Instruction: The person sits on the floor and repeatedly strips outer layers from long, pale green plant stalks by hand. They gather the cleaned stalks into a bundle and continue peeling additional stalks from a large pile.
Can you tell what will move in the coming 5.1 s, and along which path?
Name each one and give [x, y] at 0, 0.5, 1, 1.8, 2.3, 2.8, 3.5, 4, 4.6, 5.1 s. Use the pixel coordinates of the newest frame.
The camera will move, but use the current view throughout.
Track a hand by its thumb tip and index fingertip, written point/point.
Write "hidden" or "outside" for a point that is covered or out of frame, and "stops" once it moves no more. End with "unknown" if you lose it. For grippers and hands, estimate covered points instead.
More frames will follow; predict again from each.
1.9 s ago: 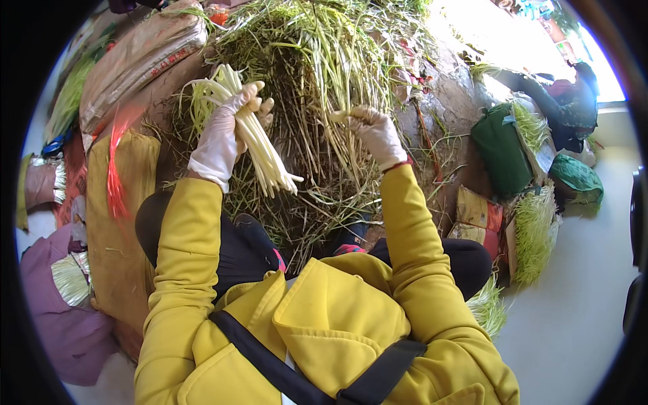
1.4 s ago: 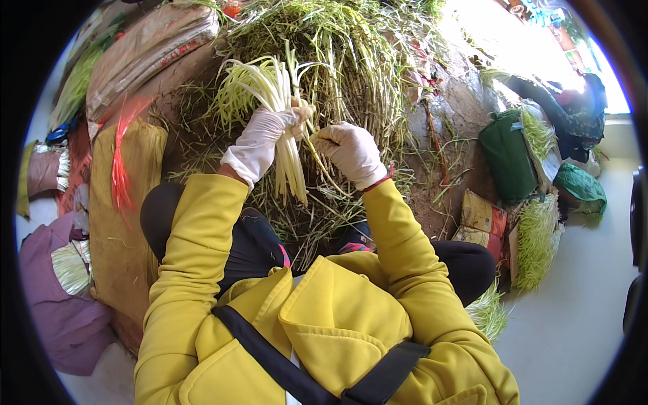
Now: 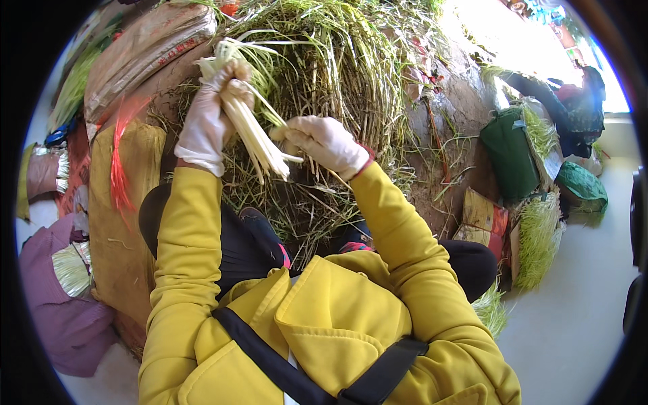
bundle of peeled pale stalks: [238, 109] [266, 117] [248, 112] [241, 104] [256, 109] [262, 112] [274, 106] [230, 103] [199, 100] [231, 102]
long pale green stalk: [278, 119] [304, 133] [320, 105] [270, 104] hidden hidden hidden hidden hidden hidden
long pale green stalk: hidden hidden hidden hidden [371, 93] [341, 88] [297, 106] [291, 104] [270, 100] [277, 120]
left hand: [225, 63]/[237, 64] [274, 79]/[282, 79] [249, 71]/[258, 82] [219, 54]/[233, 62] [255, 74]/[261, 82] [271, 77]/[281, 78] [299, 102]/[301, 99] [239, 70]/[241, 67] [185, 64]/[194, 63] [234, 69]/[239, 70]
right hand: [291, 138]/[279, 133] [293, 117]/[297, 115] [335, 114]/[335, 110] [290, 129]/[286, 122] [372, 119]/[377, 118] [336, 117]/[335, 104] [305, 118]/[304, 114] [391, 152]/[396, 146] [338, 137]/[332, 141] [318, 131]/[307, 99]

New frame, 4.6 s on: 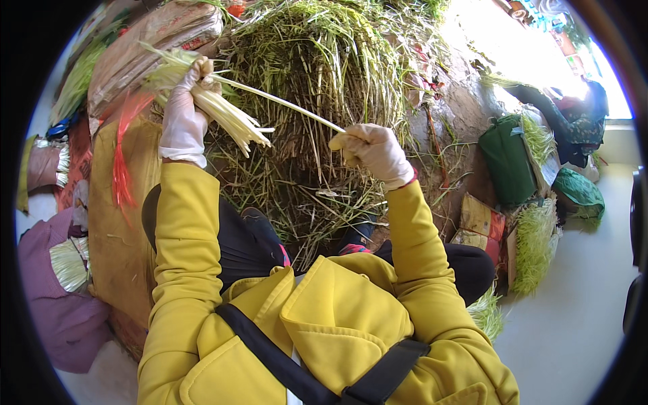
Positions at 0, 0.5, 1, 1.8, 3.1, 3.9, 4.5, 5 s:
bundle of peeled pale stalks: [208, 98] [239, 102] [215, 96] [256, 108] [276, 112] [247, 100] [237, 101] [254, 107]
long pale green stalk: [278, 101] [283, 121] [265, 106] hidden hidden hidden hidden hidden
long pale green stalk: hidden hidden hidden [353, 80] [314, 110] [280, 107] [278, 104] hidden
left hand: [196, 62]/[204, 61] [243, 69]/[249, 71] [198, 56]/[208, 52] [258, 77]/[263, 75] [297, 93]/[295, 87] [249, 69]/[252, 64] [220, 66]/[225, 70] [241, 65]/[253, 62]
right hand: [343, 140]/[337, 144] [323, 133]/[314, 102] [314, 148]/[301, 162] [356, 94]/[354, 91] [330, 122]/[334, 127] [306, 147]/[300, 143] [350, 125]/[344, 125] [344, 109]/[347, 108]

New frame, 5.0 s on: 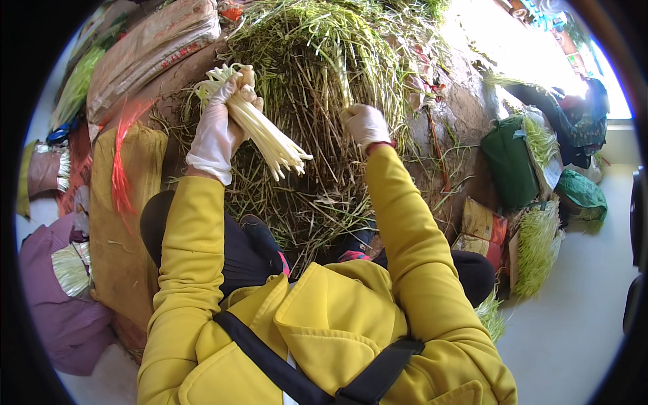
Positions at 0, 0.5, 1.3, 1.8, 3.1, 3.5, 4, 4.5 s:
bundle of peeled pale stalks: [248, 116] [254, 121] [259, 119] [272, 121] [240, 112] [263, 114] [232, 113] [227, 109]
long pale green stalk: [344, 86] [353, 93] [328, 105] [303, 146] [270, 104] [296, 97] [278, 122] [259, 98]
left hand: [234, 74]/[246, 69] [252, 82]/[265, 79] [285, 105]/[283, 101] [293, 114]/[297, 103] [245, 81]/[251, 76] [279, 88]/[277, 80] [201, 71]/[215, 75] [199, 72]/[202, 83]
right hand: [342, 114]/[345, 113] [342, 130]/[337, 112] [309, 138]/[310, 138] [302, 139]/[298, 142] [298, 139]/[288, 124] [309, 124]/[301, 130] [343, 159]/[336, 158] [286, 158]/[299, 139]

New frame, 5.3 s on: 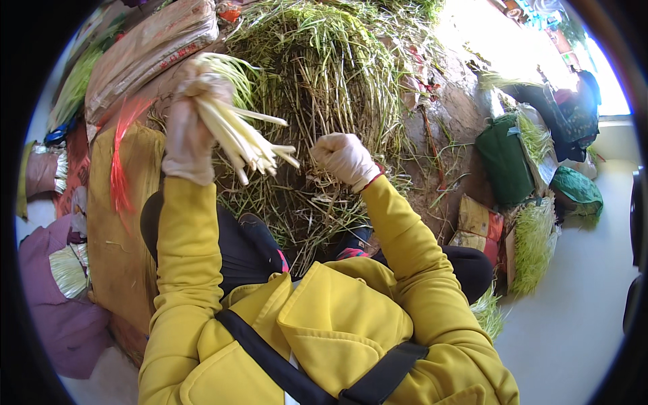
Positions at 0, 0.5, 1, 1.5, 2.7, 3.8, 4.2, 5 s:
bundle of peeled pale stalks: [218, 113] [206, 115] [215, 117] [248, 123] [249, 113] [235, 116] [249, 114] [224, 108]
long pale green stalk: hidden [362, 82] [436, 74] [330, 98] [295, 119] [265, 106] [274, 80] hidden
left hand: [199, 67]/[194, 79] [178, 72]/[188, 75] [191, 72]/[201, 74] [257, 82]/[262, 89] [271, 97]/[276, 92] [238, 81]/[242, 79] [255, 76]/[261, 83] [200, 67]/[209, 67]
right hand: [318, 151]/[316, 154] [352, 107]/[362, 100] [446, 96]/[435, 89] [326, 137]/[319, 116] [342, 141]/[347, 148] [290, 143]/[280, 125] [296, 124]/[290, 126] [362, 101]/[361, 103]

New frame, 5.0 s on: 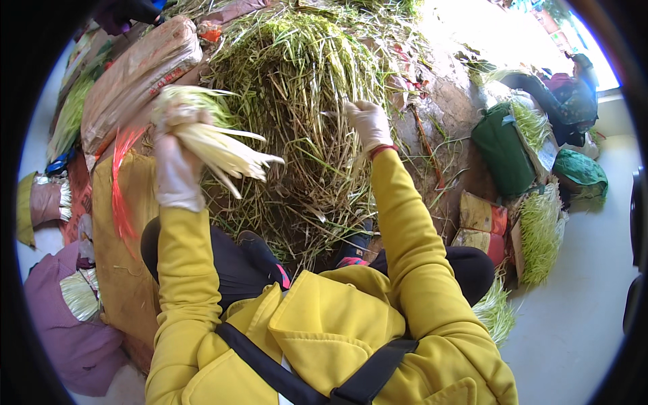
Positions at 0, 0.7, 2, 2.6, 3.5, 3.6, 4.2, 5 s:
bundle of peeled pale stalks: [202, 137] [222, 139] [220, 140] [231, 116] [182, 142] [176, 146] [228, 135] [216, 138]
long pale green stalk: [342, 96] [354, 76] [255, 154] [326, 128] [263, 127] [239, 130] hidden hidden
left hand: [174, 101]/[183, 100] [204, 104]/[219, 89] [240, 124]/[243, 114] [249, 139]/[247, 133] [155, 105]/[164, 113] [144, 107]/[154, 115] [215, 100]/[220, 100] [193, 112]/[202, 97]
right hand: [344, 109]/[344, 111] [349, 119]/[337, 90] [349, 163]/[356, 164] [506, 97]/[498, 105] [361, 145]/[356, 148] [373, 172]/[374, 164] [272, 143]/[272, 136] [351, 113]/[354, 112]

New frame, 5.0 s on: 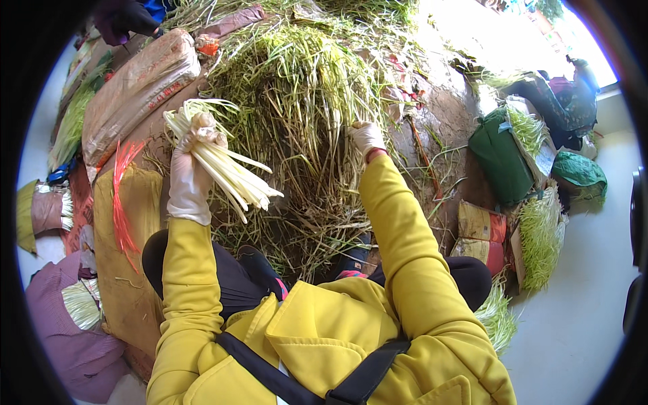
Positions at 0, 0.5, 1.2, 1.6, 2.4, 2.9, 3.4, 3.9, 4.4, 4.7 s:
bundle of peeled pale stalks: [213, 157] [232, 163] [231, 167] [246, 162] [260, 174] [222, 169] [181, 168] [232, 167] [227, 156] [226, 155]
long pale green stalk: [349, 111] [329, 146] [273, 161] [279, 141] [285, 111] [255, 169] [245, 148] hidden hidden hidden
long pale green stalk: hidden hidden hidden hidden hidden hidden hidden hidden [358, 110] [345, 100]
left hand: [190, 131]/[198, 116] [234, 133]/[241, 125] [235, 144]/[237, 132] [278, 161]/[274, 149] [283, 172]/[287, 156] [218, 133]/[225, 134] [161, 130]/[165, 134] [233, 129]/[237, 133] [218, 122]/[223, 123] [216, 121]/[222, 121]
right hand: [347, 127]/[349, 125] [328, 150]/[319, 130] [326, 186]/[333, 190] [280, 142]/[283, 142] [294, 107]/[290, 102] [277, 191]/[268, 184] [383, 198]/[386, 189] [273, 171]/[272, 171] [354, 111]/[354, 107] [350, 132]/[347, 123]

